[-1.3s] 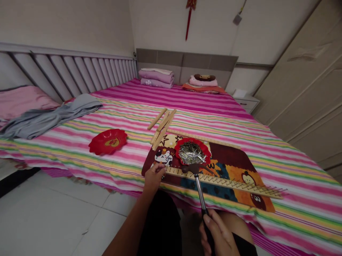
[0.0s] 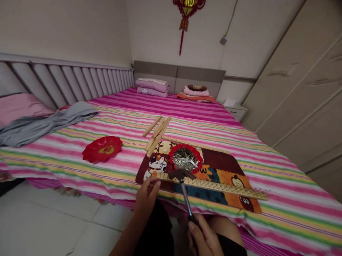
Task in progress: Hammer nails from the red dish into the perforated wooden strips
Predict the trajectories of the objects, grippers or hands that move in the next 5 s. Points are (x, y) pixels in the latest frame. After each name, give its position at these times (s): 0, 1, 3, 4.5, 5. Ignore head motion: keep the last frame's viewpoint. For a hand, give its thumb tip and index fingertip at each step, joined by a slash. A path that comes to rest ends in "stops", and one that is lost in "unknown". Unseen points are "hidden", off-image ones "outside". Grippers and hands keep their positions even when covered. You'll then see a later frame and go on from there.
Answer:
claw hammer: (186, 199) (135, 202) hidden hidden hidden
nail-studded wooden strip: (207, 185) (203, 185) (184, 135) (195, 137) (195, 137)
perforated wooden strip: hidden (188, 142) (188, 142) (179, 187) (179, 186)
left hand: (162, 184)/(161, 180) (147, 199)/(145, 209) unknown
right hand: (189, 223)/(183, 217) (222, 191)/(223, 187) (203, 141)/(203, 137) (186, 193)/(186, 188) (185, 192)/(184, 184)

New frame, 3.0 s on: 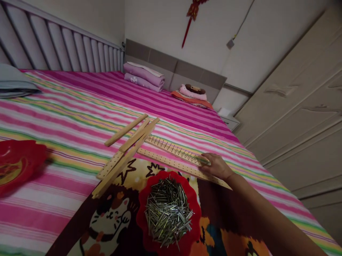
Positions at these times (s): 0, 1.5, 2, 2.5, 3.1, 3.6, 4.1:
nail-studded wooden strip: (174, 149) (186, 151) stops
perforated wooden strip: (181, 166) outside outside (134, 251) (132, 245) outside outside
right hand: (201, 164)/(200, 157) outside outside outside outside outside unknown

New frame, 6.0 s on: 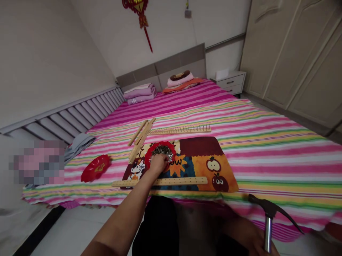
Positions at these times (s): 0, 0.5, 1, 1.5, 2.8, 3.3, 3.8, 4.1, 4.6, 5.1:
claw hammer: hidden hidden (258, 228) (250, 231) hidden hidden (262, 239) (260, 242) stops
left hand: (167, 162)/(169, 161) (165, 157)/(166, 155) (170, 163)/(171, 161) (201, 173)/(199, 172) (200, 176)/(203, 174) (167, 160)/(170, 162) (170, 158)/(171, 156) (180, 167)/(182, 163) (201, 178)/(199, 177) (203, 178)/(203, 180)

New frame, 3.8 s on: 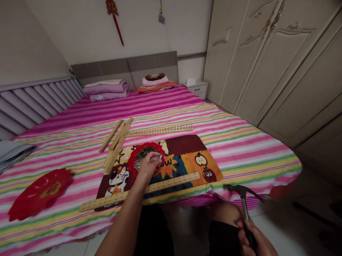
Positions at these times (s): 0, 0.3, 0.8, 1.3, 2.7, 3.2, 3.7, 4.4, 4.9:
left hand: (162, 160)/(161, 157) (175, 167)/(175, 163) (194, 174)/(192, 174) (195, 174)/(196, 176) (159, 158)/(160, 160) (159, 159)/(160, 160) (156, 159)/(156, 160) (171, 162)/(168, 161) (187, 172)/(187, 171)

